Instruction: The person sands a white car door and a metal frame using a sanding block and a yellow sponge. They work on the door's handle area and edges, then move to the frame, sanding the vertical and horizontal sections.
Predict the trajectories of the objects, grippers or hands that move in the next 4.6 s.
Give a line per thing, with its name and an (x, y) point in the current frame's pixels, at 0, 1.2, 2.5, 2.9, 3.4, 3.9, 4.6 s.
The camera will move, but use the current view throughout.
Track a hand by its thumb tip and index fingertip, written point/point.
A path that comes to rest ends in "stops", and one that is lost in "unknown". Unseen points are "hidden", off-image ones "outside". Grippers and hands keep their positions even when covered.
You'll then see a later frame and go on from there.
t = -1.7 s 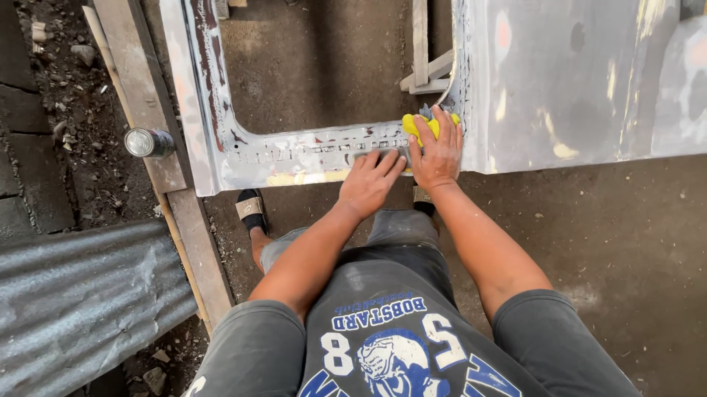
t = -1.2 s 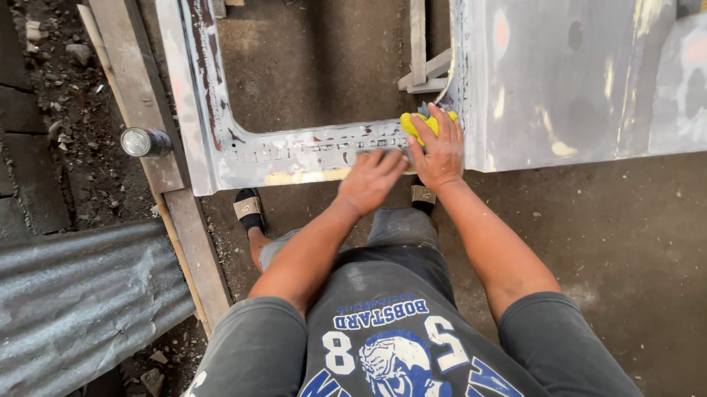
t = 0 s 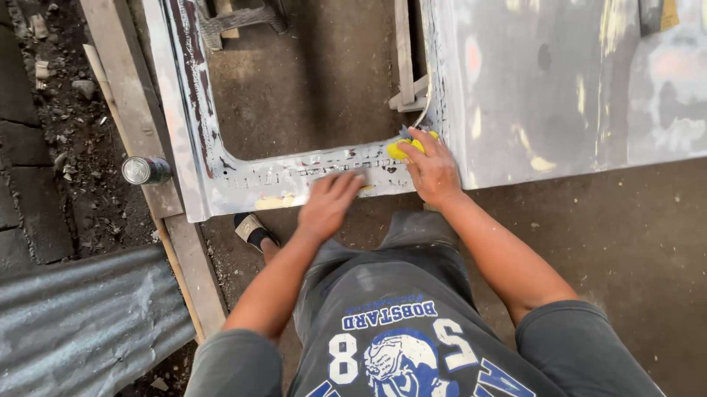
grey sanding block: (353, 178) (345, 181) (343, 181) (355, 179) (358, 181) (386, 181) (360, 184)
left hand: (346, 201)/(359, 179) (334, 208)/(345, 182) (339, 207)/(348, 180) (346, 203)/(357, 180) (347, 200)/(360, 177) (378, 200)/(388, 178) (347, 203)/(358, 180)

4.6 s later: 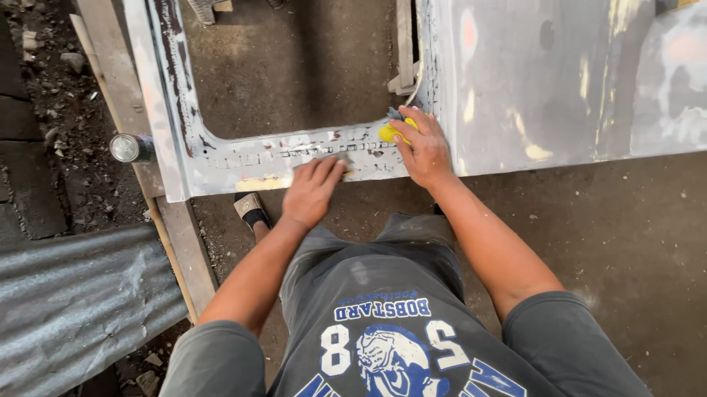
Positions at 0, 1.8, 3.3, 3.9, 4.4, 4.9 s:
left hand: (327, 186)/(338, 162) (318, 195)/(330, 170) (320, 190)/(336, 168) (336, 201)/(349, 173) (345, 203)/(357, 174) (343, 203)/(357, 173)

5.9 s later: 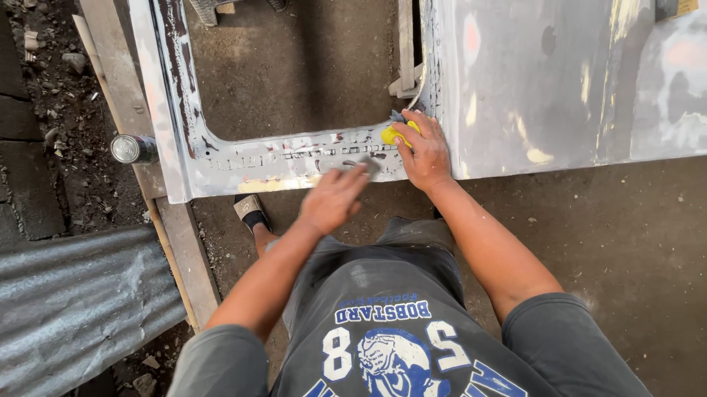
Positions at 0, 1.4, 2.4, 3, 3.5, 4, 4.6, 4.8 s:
grey sanding block: (369, 167) (342, 167) (350, 163) (382, 159) (392, 163) (376, 163) (389, 163) (330, 163)
yellow sponge: (399, 133) (413, 120) (410, 119) (408, 117) (403, 122) (386, 132) (396, 131) (397, 131)
left hand: (358, 205)/(369, 175) (332, 194)/(343, 171) (335, 191)/(349, 169) (364, 180)/(377, 165) (365, 191)/(380, 169) (355, 187)/(368, 169) (374, 186)/(386, 169) (315, 188)/(327, 169)
right hand: (397, 138)/(395, 124) (409, 129)/(407, 116) (406, 127)/(404, 115) (405, 127)/(404, 114) (402, 132)/(398, 113) (381, 145)/(377, 126) (391, 140)/(387, 124) (391, 141)/(388, 124)

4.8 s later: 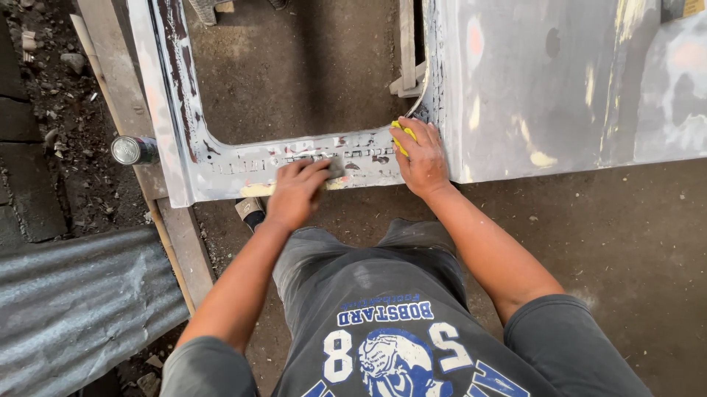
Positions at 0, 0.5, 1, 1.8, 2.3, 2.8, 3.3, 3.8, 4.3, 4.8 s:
grey sanding block: (334, 168) (358, 148) (348, 145) (362, 148) (356, 147) (277, 150) (313, 146) (308, 146) (325, 148) (333, 144)
yellow sponge: (402, 137) (404, 138) (403, 134) (398, 138) (400, 134) (328, 146) (377, 140) stops
left hand: (319, 193)/(331, 174) (348, 171)/(359, 153) (336, 171)/(345, 153) (343, 168)/(351, 155) (336, 164)/(345, 149) (266, 178)/(272, 162) (303, 172)/(309, 154) (301, 171)/(306, 153) (317, 173)/(323, 156) (321, 163)/(327, 149)
right hand: (396, 147)/(392, 130) (399, 146)/(396, 127) (397, 144)/(394, 126) (389, 145)/(388, 127) (394, 143)/(396, 123) (313, 164)/(301, 151) (374, 154)/(369, 137) (364, 153)/(367, 128) stops

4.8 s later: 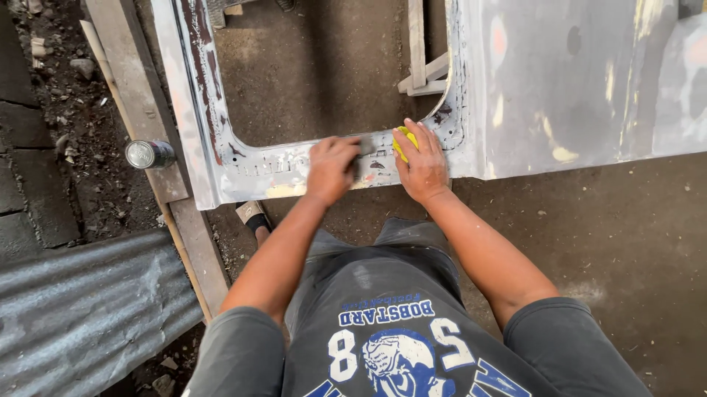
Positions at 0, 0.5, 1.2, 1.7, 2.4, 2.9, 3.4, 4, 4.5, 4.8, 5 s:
grey sanding block: (362, 146) (362, 144) (374, 169) (385, 171) (322, 176) (335, 174) (336, 172) (328, 175) (330, 174) (387, 173) (306, 178)
left hand: (350, 165)/(356, 152) (351, 167)/(358, 152) (351, 193)/(364, 175) (355, 198)/(370, 179) (312, 203)/(325, 182) (322, 199)/(335, 182) (324, 197)/(338, 181) (315, 197)/(328, 182) (318, 197)/(331, 181) (362, 192)/(373, 180) (298, 208)/(308, 186)

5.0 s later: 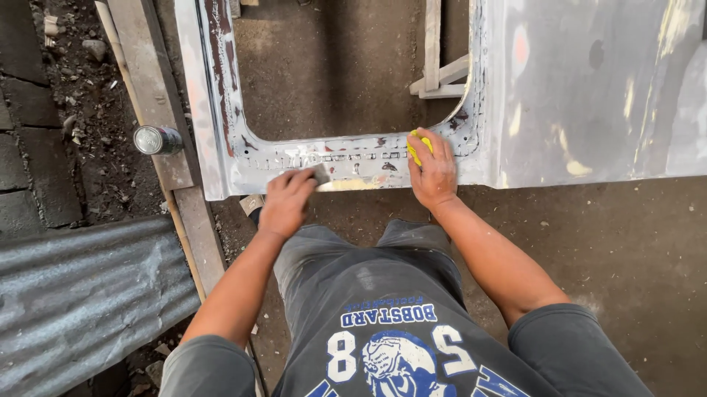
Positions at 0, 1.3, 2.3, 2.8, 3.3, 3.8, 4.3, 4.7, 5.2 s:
grey sanding block: (319, 174) (305, 151) (332, 142) (343, 145) (354, 144) (337, 145) (336, 145) (328, 147) (349, 144)
yellow sponge: (419, 146) (399, 152) stops
left hand: (308, 204)/(321, 183) (294, 171)/(298, 161) (338, 168)/(337, 150) (354, 173)/(350, 150) (350, 177)/(352, 148) (343, 177)/(343, 149) (335, 172)/(331, 150) (337, 175)/(335, 153) (353, 171)/(350, 150)
right hand: (411, 157)/(409, 137) (397, 165)/(392, 148) (398, 164)/(394, 147) (396, 164)/(393, 146) (398, 164)/(394, 146) (396, 163)/(392, 144) stops

